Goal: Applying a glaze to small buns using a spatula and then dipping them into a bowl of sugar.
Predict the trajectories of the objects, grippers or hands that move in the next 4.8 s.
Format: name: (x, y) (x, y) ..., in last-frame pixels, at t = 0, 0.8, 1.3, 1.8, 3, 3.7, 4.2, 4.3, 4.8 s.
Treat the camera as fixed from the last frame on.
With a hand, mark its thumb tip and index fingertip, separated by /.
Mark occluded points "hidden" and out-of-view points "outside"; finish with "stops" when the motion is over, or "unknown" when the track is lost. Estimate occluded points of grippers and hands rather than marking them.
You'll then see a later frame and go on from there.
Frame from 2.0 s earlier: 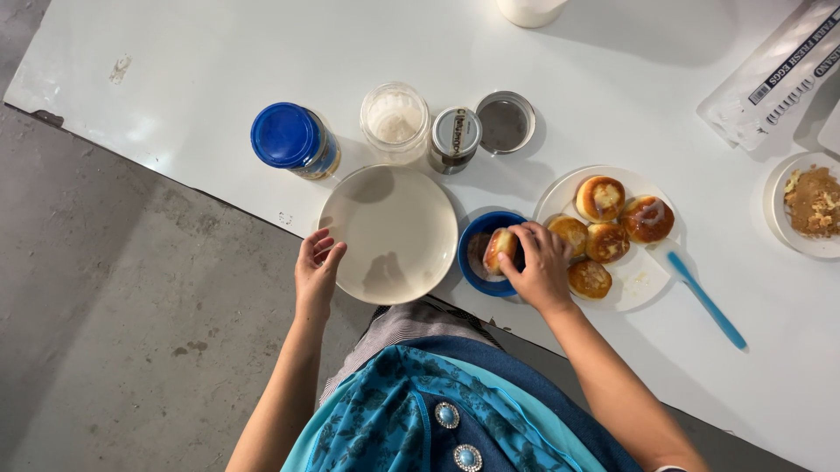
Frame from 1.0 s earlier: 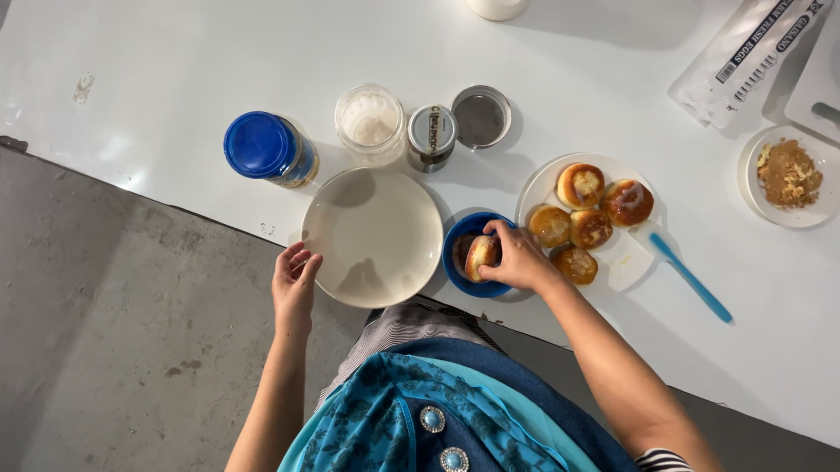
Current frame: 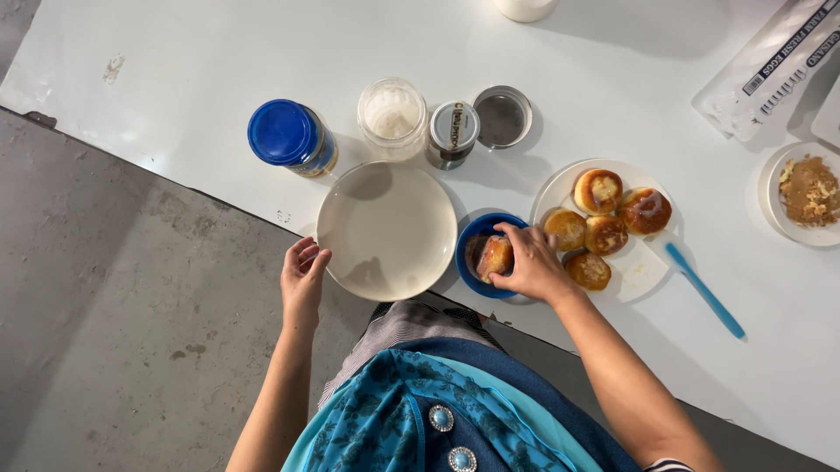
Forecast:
small golden-brown bun: (495, 257) (494, 259) (495, 256) (493, 256) (493, 254) (482, 256) (482, 254) (483, 254) (422, 210)
left hand: (328, 251)/(312, 239) (324, 255)/(309, 242) (323, 258)/(307, 246) (324, 256)/(308, 244) (326, 257)/(310, 244) (321, 262)/(305, 250) (331, 260)/(316, 248) (330, 262)/(315, 250) (306, 270)/(292, 259)
right hand: (492, 279)/(498, 227) (499, 276)/(502, 242) (493, 278)/(498, 228) (492, 281)/(494, 233) (501, 283)/(497, 229) (478, 279)/(474, 228) (481, 282)/(491, 224) (482, 279)/(490, 223) (416, 236)/(421, 179)

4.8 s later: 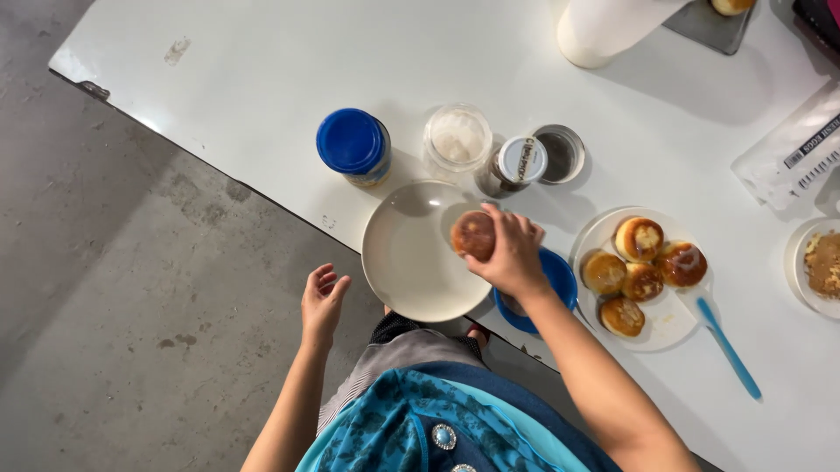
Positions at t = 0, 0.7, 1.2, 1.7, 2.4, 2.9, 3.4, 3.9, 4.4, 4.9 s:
small golden-brown bun: (474, 235) (447, 213) stops
small golden-brown bun: (642, 281) (642, 281) (642, 281) (635, 279) (654, 298) (650, 302) (670, 302) (656, 285) (657, 305) (665, 308)
left hand: (347, 278)/(332, 266) (417, 256)/(411, 230) (580, 295)/(579, 264) (586, 322)/(579, 293) (630, 325)/(631, 292) (660, 328)/(668, 293) (624, 322)/(622, 287) (600, 319)/(596, 286) (597, 318)/(592, 286) (549, 314)/(538, 285)
right hand: (469, 261)/(486, 206) (603, 287)/(638, 274) (655, 310)/(682, 300) (616, 294)/(661, 277) (640, 319)/(678, 288) (667, 300)/(662, 300) (679, 301)/(698, 291) (652, 294)/(671, 270) (652, 322)/(669, 297) (666, 326)/(688, 297)

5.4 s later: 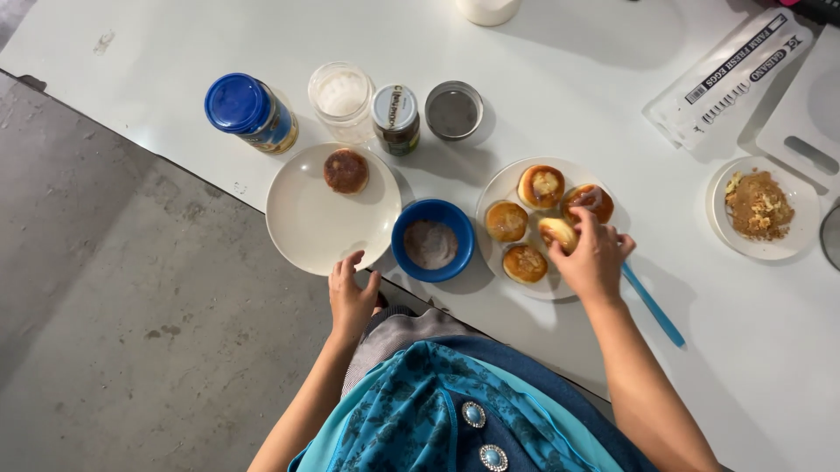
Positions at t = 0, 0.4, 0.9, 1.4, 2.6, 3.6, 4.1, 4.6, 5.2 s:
small golden-brown bun: (558, 233) (426, 246) (429, 239) (423, 231) (418, 230) (419, 241) (429, 241) (432, 239) (454, 221)
blue bowl of sugar: (432, 240) (432, 240) (432, 240) (432, 240) (432, 240) (432, 240) (432, 240) (432, 240) (440, 223)
left hand: (377, 274)/(362, 252) (329, 270)/(315, 248) (282, 280)/(268, 258) (306, 277)/(297, 248) (358, 280)/(348, 250) (343, 279)/(333, 252) (337, 279)/(328, 250) (398, 276)/(392, 253) (407, 238)/(403, 212)
right hand: (552, 242)/(568, 212) (435, 249)/(444, 219) (429, 260)/(437, 225) (417, 247)/(436, 218) (417, 241)/(422, 210) (420, 257)/(422, 226) (427, 256)/(431, 224) (435, 263)/(437, 218) (447, 238)/(469, 208)

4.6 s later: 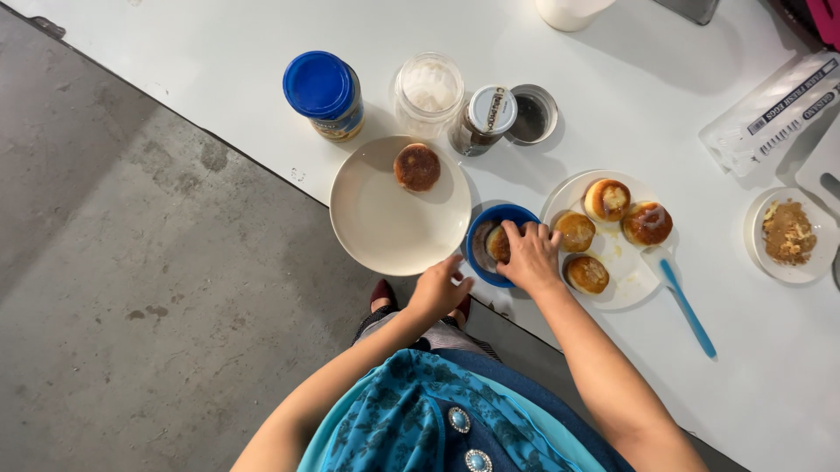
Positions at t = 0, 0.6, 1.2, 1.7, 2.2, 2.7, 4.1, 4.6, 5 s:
small golden-brown bun: (500, 244) (538, 230) (505, 241) (501, 242) (507, 247) (502, 253) (502, 249) (511, 252) (494, 256)
blue bowl of sugar: (504, 244) (518, 230) (508, 240) (509, 243) (507, 244) stops
left hand: (468, 280)/(459, 255) (482, 242)/(479, 216) (474, 248)/(469, 223) (477, 258)/(470, 236) (477, 263)/(469, 240) (477, 264)/(469, 241) (456, 277)/(455, 254) (454, 278)/(452, 255) (475, 268)/(466, 248)
right hand: (500, 267)/(507, 223) (531, 247)/(551, 218) (499, 258)/(517, 222) (497, 266)/(514, 219) (500, 257)/(521, 210) (492, 275)/(510, 235) (502, 265)/(513, 241) (513, 263)/(525, 234) (497, 281)/(501, 237)

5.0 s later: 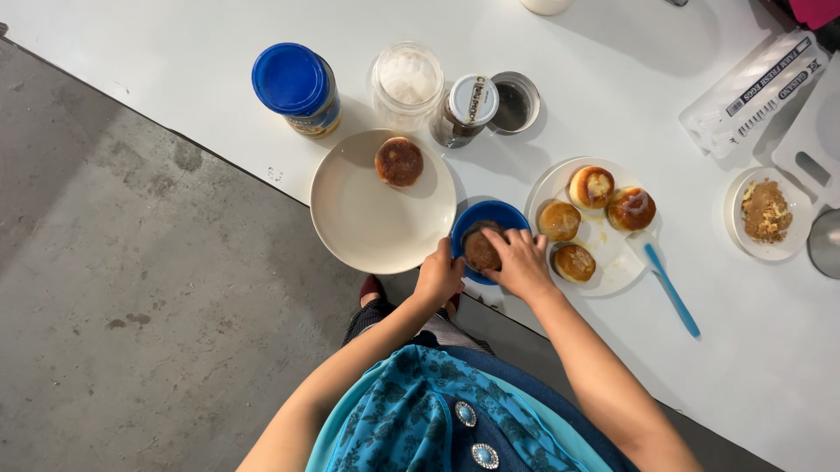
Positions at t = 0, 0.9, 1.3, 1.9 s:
right hand: (485, 273)/(487, 228) (484, 260)/(505, 228) (482, 261)/(491, 237) (484, 261)/(493, 238)

